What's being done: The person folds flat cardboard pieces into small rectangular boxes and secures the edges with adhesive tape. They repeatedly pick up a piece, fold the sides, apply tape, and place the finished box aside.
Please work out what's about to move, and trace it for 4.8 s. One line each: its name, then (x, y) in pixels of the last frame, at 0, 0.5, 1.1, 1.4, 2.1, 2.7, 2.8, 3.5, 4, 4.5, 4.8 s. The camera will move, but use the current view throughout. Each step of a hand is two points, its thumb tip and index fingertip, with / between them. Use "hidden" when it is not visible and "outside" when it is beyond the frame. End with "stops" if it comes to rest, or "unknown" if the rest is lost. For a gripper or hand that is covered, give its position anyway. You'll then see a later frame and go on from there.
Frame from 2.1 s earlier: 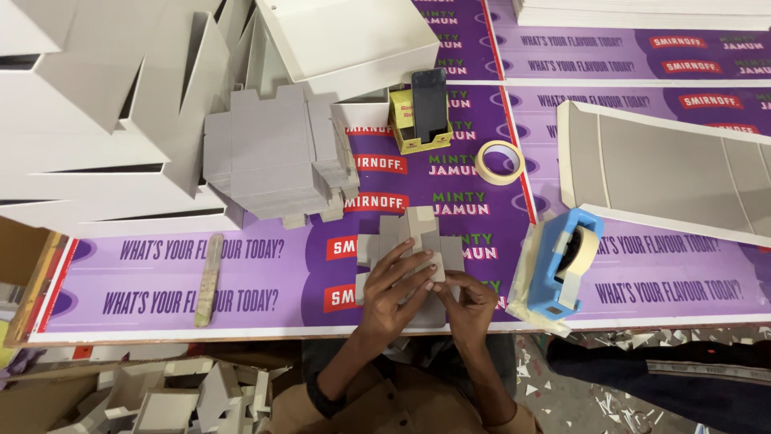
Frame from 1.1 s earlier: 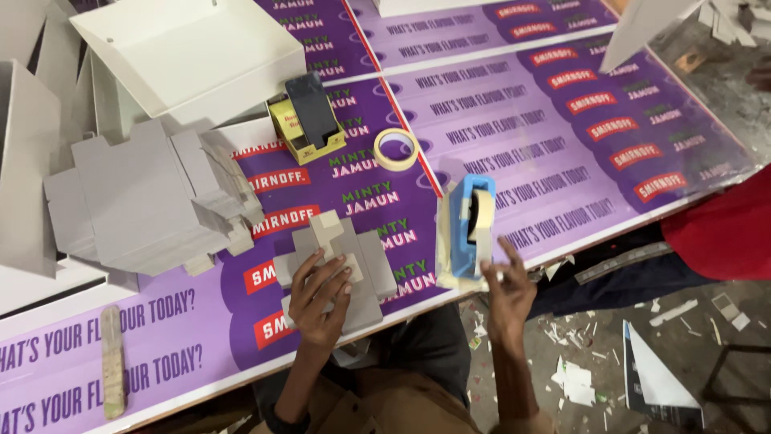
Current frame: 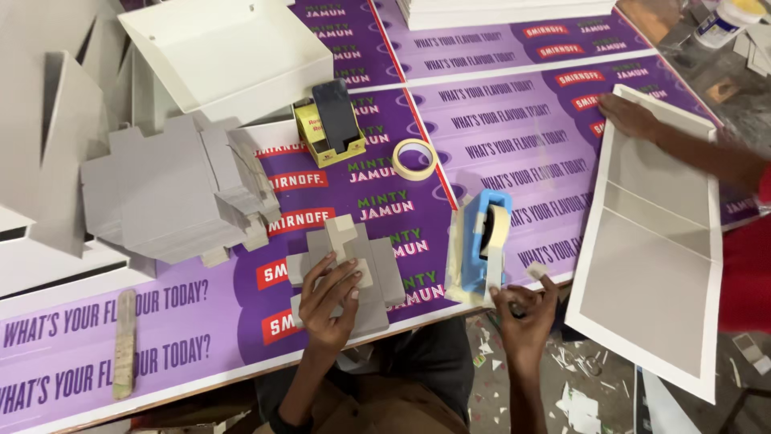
short strip of masking tape: (536, 271) (485, 255) (411, 233) (404, 231) (395, 237) (426, 248) (392, 249) (398, 258) (381, 277) stops
left hand: (356, 285)/(359, 274) (355, 289)/(361, 272) (366, 312)/(355, 288) (368, 317)/(371, 280) (359, 298)/(361, 268) (333, 300)/(320, 280) (347, 307)/(338, 286) (360, 292)/(357, 282) (366, 306)/(360, 290) (364, 302)/(361, 266) (367, 296)/(364, 269)
right hand: (493, 288)/(535, 268) (504, 313)/(542, 281) (370, 285)/(411, 229) (375, 287)/(409, 230) (372, 285)/(396, 242) (367, 294)/(410, 247) (365, 295)/(368, 259) (392, 289)/(400, 266) (381, 282)/(400, 241) (378, 280)/(385, 248) (380, 289)/(390, 248)

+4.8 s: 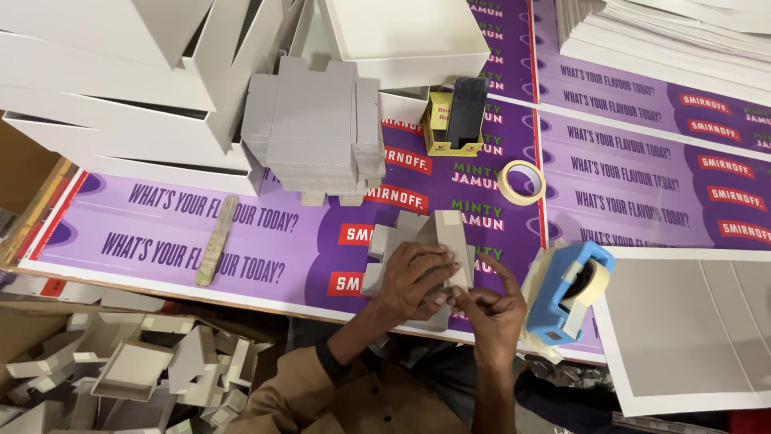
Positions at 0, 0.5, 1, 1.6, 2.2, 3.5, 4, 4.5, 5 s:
small grey cardboard box: (446, 250) (446, 250) (466, 252) hidden hidden hidden hidden hidden hidden
grey cardboard box blank: (395, 242) (395, 242) (395, 242) (416, 286) (424, 302) (460, 376) (445, 348) (431, 292) (450, 287)
left hand: (449, 293)/(454, 268) (459, 293)/(454, 271) (373, 290)/(367, 252) (372, 287)/(374, 263) (387, 282)/(361, 250) (419, 322)/(405, 342) (395, 304)/(406, 300) (456, 327)/(462, 286) (444, 312)/(455, 290)
right hand: (457, 293)/(480, 260) (449, 292)/(483, 257) (453, 293)/(499, 268) (443, 291)/(480, 267) (448, 307)/(497, 278) (456, 330)/(474, 304) (443, 330)/(456, 308) (422, 314)/(440, 283) (457, 297)/(450, 292)

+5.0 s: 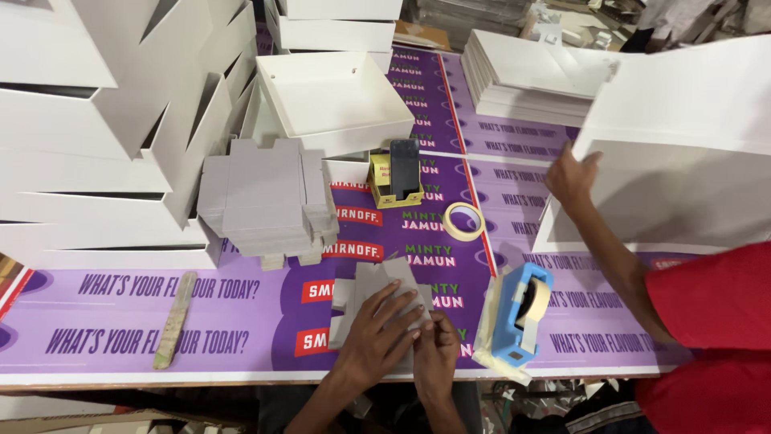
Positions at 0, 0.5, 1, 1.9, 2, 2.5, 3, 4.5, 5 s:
short strip of masking tape: hidden hidden hidden hidden hidden (555, 363) (587, 322) (476, 288) (451, 292)
left hand: (415, 333)/(420, 310) (415, 323)/(418, 303) (412, 323)/(418, 306) (404, 319)/(410, 307) (404, 320)/(410, 306) (406, 323)/(411, 310) (408, 319)/(411, 306) (411, 317)/(418, 300) (400, 308)/(413, 301)
right hand: (427, 320)/(420, 317) (421, 319)/(418, 314) (417, 328)/(422, 319) (549, 334)/(540, 326) (537, 333)/(531, 332) (530, 371)/(556, 368) (535, 331)/(584, 318) (425, 317)/(473, 284) (409, 325)/(433, 300)

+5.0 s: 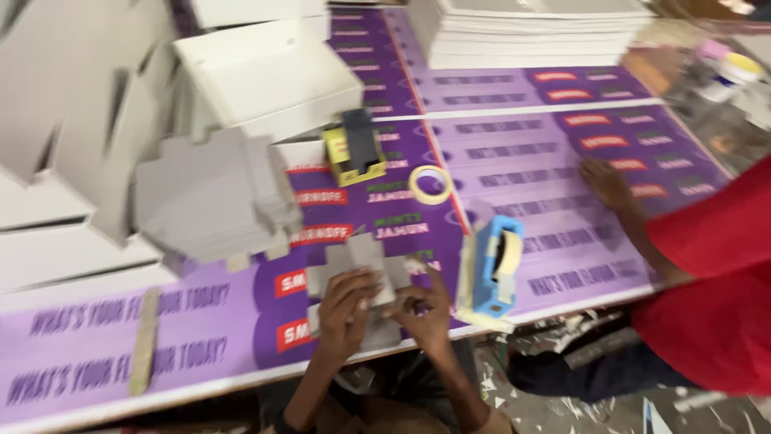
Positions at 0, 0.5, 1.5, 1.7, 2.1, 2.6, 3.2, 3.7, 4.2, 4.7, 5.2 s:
grey cardboard box blank: (365, 272) (329, 284) (364, 288) (359, 285) (369, 279) (365, 280) (373, 281) (367, 277) (362, 291) (435, 361) (398, 366)
short strip of masking tape: (416, 265) (390, 278) (404, 305) (406, 309) (406, 319) (403, 313) (398, 305) (387, 301) (385, 298) (483, 333) (410, 365)
left hand: (363, 296)/(375, 286) (343, 314)/(317, 310) (373, 323)/(372, 313) (372, 319)/(371, 313) (383, 320)/(381, 307) (398, 333)/(381, 316) (403, 317)/(397, 309) (395, 314)/(403, 305) (416, 357)/(413, 344) (375, 390)/(387, 308) (355, 348)/(358, 328)
right hand: (380, 307)/(399, 278) (364, 325)/(398, 272) (389, 320)/(408, 288) (392, 323)/(414, 295) (406, 323)/(407, 313) (400, 314)/(421, 281) (393, 324)/(418, 291) (664, 279)/(743, 274) (374, 331)/(399, 285) (477, 356)/(479, 313) (427, 380)/(428, 331)

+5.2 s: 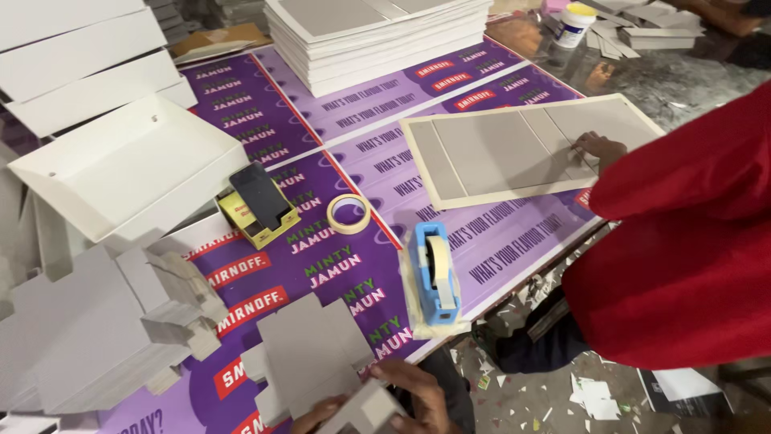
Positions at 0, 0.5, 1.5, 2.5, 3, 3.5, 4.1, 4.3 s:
grey cardboard box blank: (365, 414) (297, 354) (294, 335) (291, 337) (290, 339) stops
short strip of masking tape: (377, 407) (290, 329) (287, 307) stops
short strip of masking tape: hidden hidden hidden (467, 319) (464, 267) (440, 284) (402, 311) (375, 300)
left hand: (321, 411)/(319, 387) (331, 379)/(302, 359) (325, 369)/(323, 355) (324, 373)/(322, 361) (324, 370)/(322, 355) (328, 371)/(321, 357) (319, 369)/(318, 350) (325, 369)/(307, 365)
right hand: (391, 420)/(379, 369) (325, 395)/(323, 376) (441, 302)/(439, 292) (472, 320)/(467, 316) (433, 294)/(460, 268) (464, 324)/(482, 302) (362, 368)/(403, 303) (339, 364)/(369, 300)

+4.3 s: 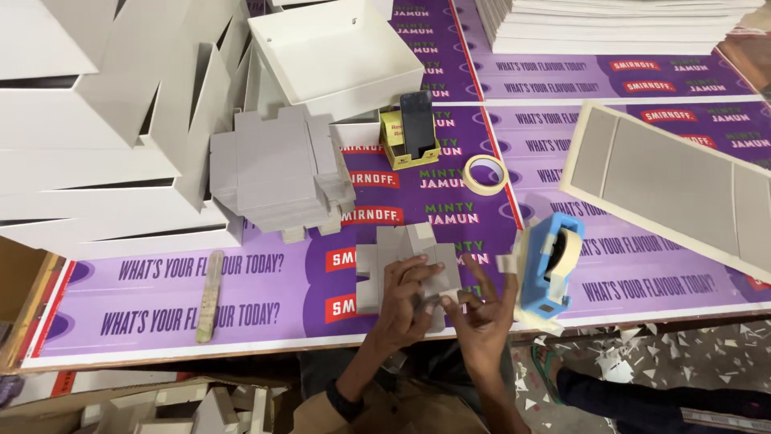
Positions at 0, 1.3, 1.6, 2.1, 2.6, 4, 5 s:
grey cardboard box blank: (413, 262) (401, 259) (399, 287) (416, 269) (399, 263) (426, 263) (424, 261)
short strip of masking tape: (423, 233) (401, 233) hidden hidden hidden hidden hidden
short strip of masking tape: (507, 263) (424, 271) (453, 266) (534, 251) (433, 288) hidden (441, 297)
left hand: (436, 299)/(426, 287) (410, 293)/(405, 273) (397, 296)/(379, 270) (417, 308)/(427, 290) (392, 301)/(390, 291) (411, 300)/(424, 287) (438, 311)/(439, 283)
right hand: (448, 301)/(501, 261) (409, 315)/(424, 270) (491, 355)/(585, 293) (451, 305)/(511, 248) (419, 305)/(444, 272) (452, 311)/(481, 287) (437, 298)/(456, 265)

